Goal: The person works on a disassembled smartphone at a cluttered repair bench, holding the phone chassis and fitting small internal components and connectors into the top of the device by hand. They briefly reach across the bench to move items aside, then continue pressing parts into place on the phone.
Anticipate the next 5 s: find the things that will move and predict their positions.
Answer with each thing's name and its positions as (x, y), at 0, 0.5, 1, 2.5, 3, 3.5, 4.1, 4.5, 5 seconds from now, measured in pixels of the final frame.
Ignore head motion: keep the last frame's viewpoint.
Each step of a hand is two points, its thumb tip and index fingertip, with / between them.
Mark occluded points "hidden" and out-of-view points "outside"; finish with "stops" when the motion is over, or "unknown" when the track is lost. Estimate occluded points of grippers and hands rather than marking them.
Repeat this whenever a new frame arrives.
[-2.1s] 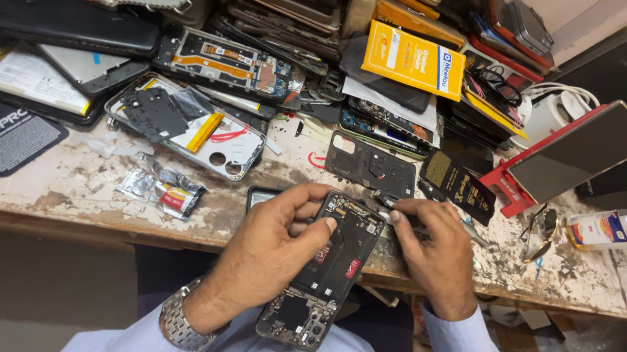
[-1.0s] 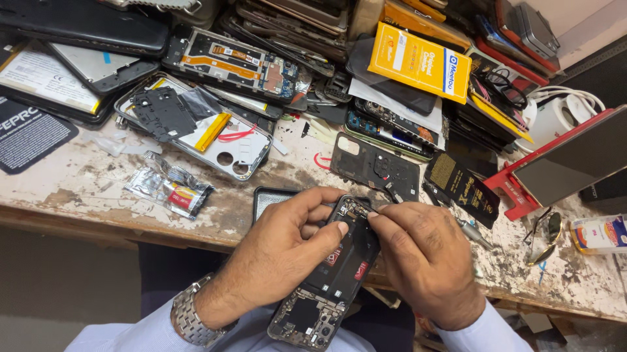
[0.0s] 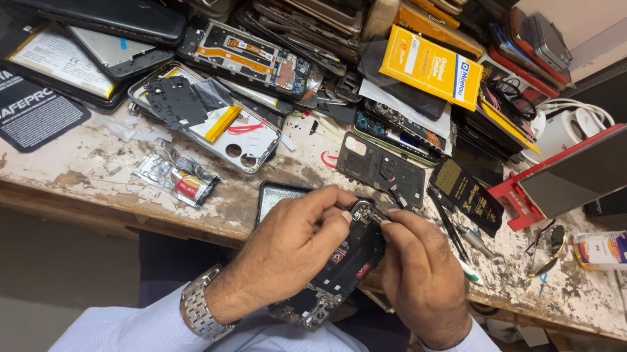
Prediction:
open black smartphone chassis: (333, 266) (339, 267) (344, 269) (355, 265) (352, 270) (349, 270) (347, 266) (324, 274) (391, 339)
left hand: (344, 219)/(350, 210) (346, 220)/(349, 210) (354, 228)/(356, 216) (356, 239)/(360, 215) (359, 238)/(362, 209) (360, 237)/(362, 209) (349, 220)/(357, 201) (318, 232)/(324, 215) (395, 332)/(393, 303)
right hand: (391, 238)/(388, 221) (390, 243)/(389, 227) (366, 225)/(373, 198) (363, 227)/(377, 196) (368, 226)/(377, 196) (361, 226)/(376, 197) (397, 231)/(402, 216) (401, 291)/(416, 269) outside/(357, 340)

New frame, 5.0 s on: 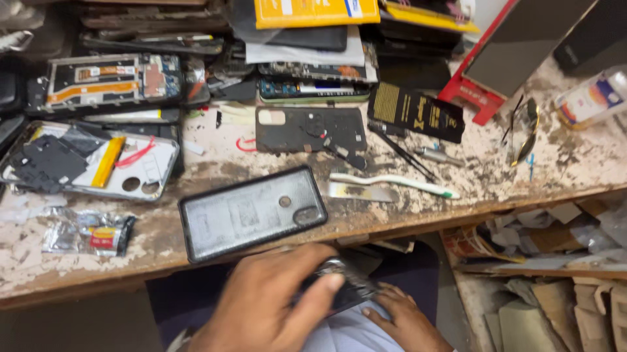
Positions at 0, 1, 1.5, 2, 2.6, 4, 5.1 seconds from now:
open black smartphone chassis: (331, 295) (387, 307) (388, 320) (393, 330) (395, 333) hidden (201, 243)
key ring with ejector pin: hidden (402, 351) (415, 349) (425, 341) (423, 341) hidden hidden
left hand: (331, 287)/(328, 257) (387, 299)/(380, 286) (405, 321)/(405, 313) (412, 336)/(411, 335) (416, 340)/(412, 336) (418, 321)/(404, 304) (236, 171)/(230, 178)
right hand: (365, 311)/(366, 292) outside/(418, 348) outside (432, 351)/(434, 348) (431, 349)/(434, 346) (422, 299)/(415, 279) (287, 128)/(291, 123)

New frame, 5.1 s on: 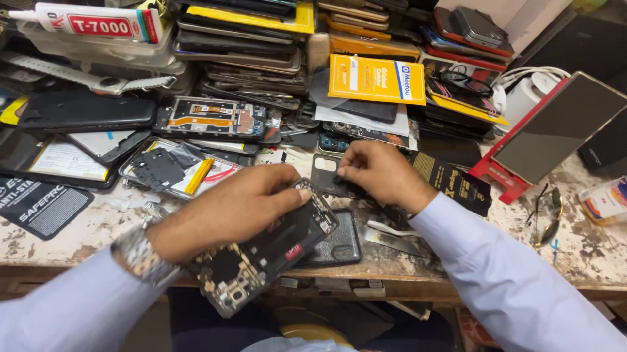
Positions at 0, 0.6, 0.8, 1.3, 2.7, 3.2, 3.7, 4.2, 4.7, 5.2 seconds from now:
open black smartphone chassis: (265, 249) (315, 278) (317, 278) (313, 285) (315, 288) (314, 287) (315, 285) (322, 284) stops
left hand: (306, 197)/(295, 203) (326, 237)/(326, 236) (321, 241)/(330, 230) (320, 245)/(335, 224) (311, 237)/(328, 227) (312, 241)/(327, 226) (313, 238)/(320, 226) (320, 243)/(331, 218) stops
right hand: (340, 173)/(343, 170) (349, 235)/(345, 212) (360, 234)/(357, 215) (369, 241)/(348, 221) (362, 252)/(337, 229) (357, 248)/(336, 228) (356, 250)/(330, 231) (364, 253)/(335, 233) (369, 248)/(339, 234) (364, 244)/(348, 229)

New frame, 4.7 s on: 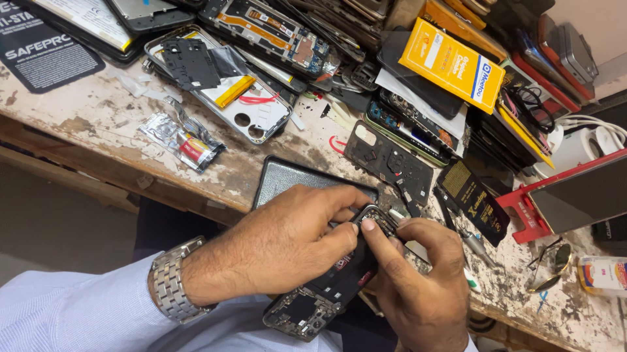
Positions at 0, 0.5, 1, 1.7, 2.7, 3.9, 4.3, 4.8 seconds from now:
left hand: (356, 232)/(364, 203) (353, 231)/(366, 204) (348, 232)/(366, 207) (343, 234)/(362, 210) (345, 231)/(361, 207) (342, 233)/(356, 207) (340, 234)/(358, 210) (344, 235)/(362, 215)
right hand: (389, 250)/(370, 225) (387, 245)/(384, 225) (387, 238)/(394, 227) (385, 243)/(394, 232) (381, 244)/(390, 224) (385, 253)/(376, 229) (378, 258)/(374, 230) (382, 261)/(378, 236)

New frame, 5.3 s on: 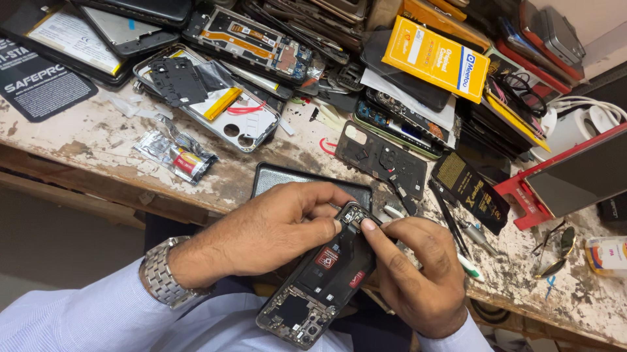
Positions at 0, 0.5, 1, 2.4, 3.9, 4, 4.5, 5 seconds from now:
left hand: (334, 228)/(355, 212) (336, 230)/(357, 213) (339, 231)/(361, 211) (340, 229)/(359, 211) (340, 225)/(344, 217) (339, 225)/(343, 218) (345, 227)/(355, 217) (346, 228)/(365, 203)
right hand: (381, 248)/(367, 225) (382, 241)/(375, 223) (389, 253)/(372, 223) (382, 260)/(360, 220) (377, 243)/(379, 232) (375, 242)/(379, 230) (383, 247)/(382, 228) (385, 254)/(376, 226)

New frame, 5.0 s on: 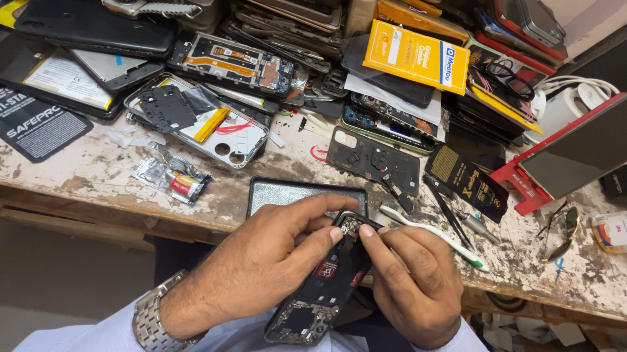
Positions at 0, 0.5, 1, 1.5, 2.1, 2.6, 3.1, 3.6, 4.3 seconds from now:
open black smartphone chassis: (325, 280) (321, 278) (314, 284) (312, 285) (313, 284) (317, 282) (316, 280) (317, 277) (311, 279)
left hand: (336, 232)/(354, 205) (327, 235)/(345, 212) (327, 232)/(343, 206) (323, 231)/(337, 207) (321, 235)/(338, 209) (321, 237)/(337, 212) (324, 235)/(341, 212) (321, 234)/(337, 210) (321, 231)/(335, 211)
right hand: (380, 254)/(365, 227) (369, 248)/(363, 229) (362, 241)/(363, 225) (356, 239)/(363, 229) (355, 238)/(373, 234) (362, 235)/(376, 231) (366, 243)/(353, 223) (365, 241)/(339, 221) (355, 235)/(356, 204)

